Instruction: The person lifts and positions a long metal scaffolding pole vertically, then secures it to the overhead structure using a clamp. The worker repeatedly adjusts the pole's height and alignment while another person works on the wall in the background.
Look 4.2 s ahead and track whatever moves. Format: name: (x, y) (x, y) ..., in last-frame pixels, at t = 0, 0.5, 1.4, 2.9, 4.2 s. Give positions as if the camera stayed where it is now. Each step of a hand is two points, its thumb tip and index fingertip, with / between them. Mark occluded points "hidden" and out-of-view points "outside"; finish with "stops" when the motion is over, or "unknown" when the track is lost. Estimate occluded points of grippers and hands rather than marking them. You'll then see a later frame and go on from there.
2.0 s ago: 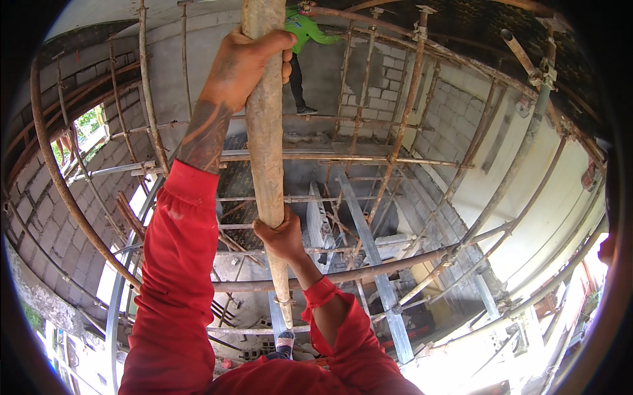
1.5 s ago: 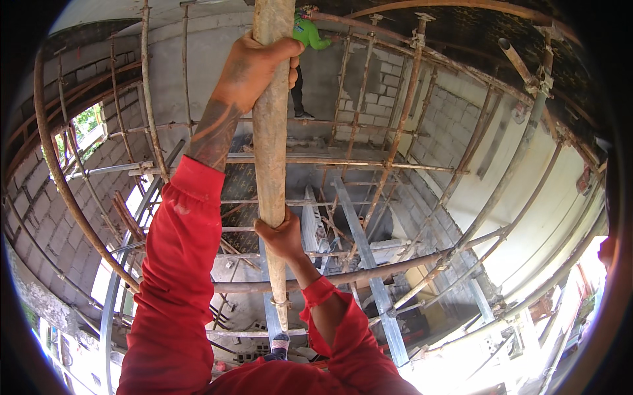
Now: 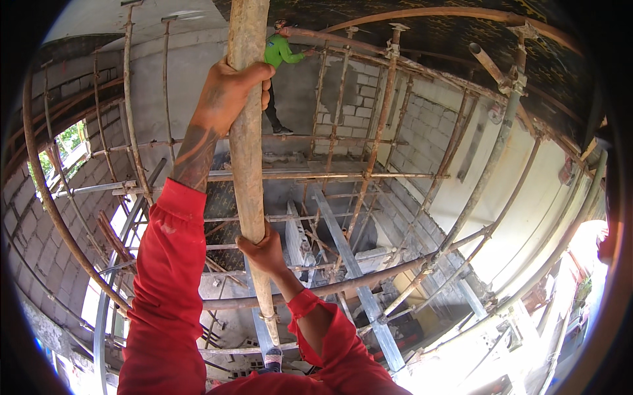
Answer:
long rusty metal scaffolding pole: (248, 188) (248, 190) (248, 143) (218, 131) (228, 136)
left hand: (272, 68)/(270, 72) (270, 69)/(268, 73) (261, 66)/(264, 66) outside outside
right hand: (239, 236)/(245, 226) (239, 239)/(244, 224) (304, 198)/(311, 162) (226, 200)/(236, 183) (227, 200)/(236, 183)

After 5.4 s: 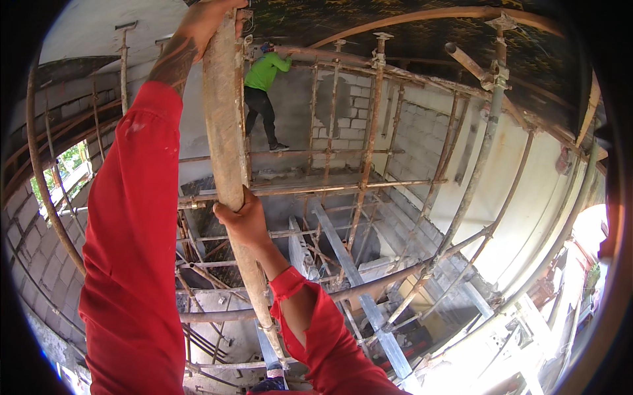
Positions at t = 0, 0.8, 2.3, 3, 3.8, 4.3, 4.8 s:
long rusty metal scaffolding pole: (228, 163) (228, 164) (227, 168) (227, 165) (227, 167) (231, 158) (238, 143)
left hand: outside/(240, 10) outside/(247, 6) outside/(245, 8) outside/(243, 7) (246, 1)/(243, 9) (254, 3)/(252, 6) (255, 2)/(252, 8)

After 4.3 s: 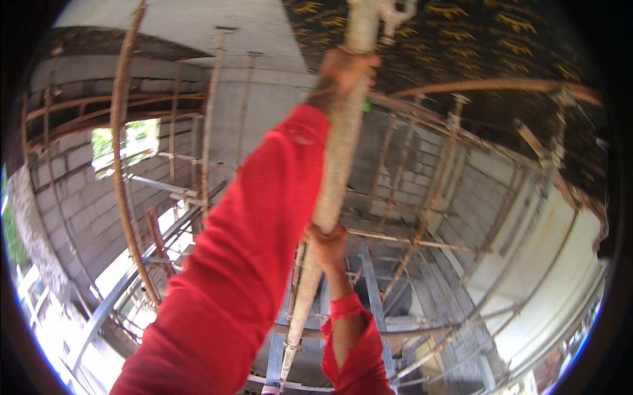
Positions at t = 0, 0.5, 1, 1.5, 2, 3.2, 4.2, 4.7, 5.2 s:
long rusty metal scaffolding pole: (333, 188) (344, 177) (328, 192) (329, 191) (329, 192) (329, 191) (328, 200) (327, 202) (328, 196)
left hand: (379, 62)/(373, 61) (380, 61)/(375, 64) (374, 57)/(370, 61) (374, 57)/(369, 60) (374, 59)/(369, 65) (376, 59)/(372, 66) (379, 48)/(375, 58) (375, 51)/(373, 59) (374, 59)/(368, 66)

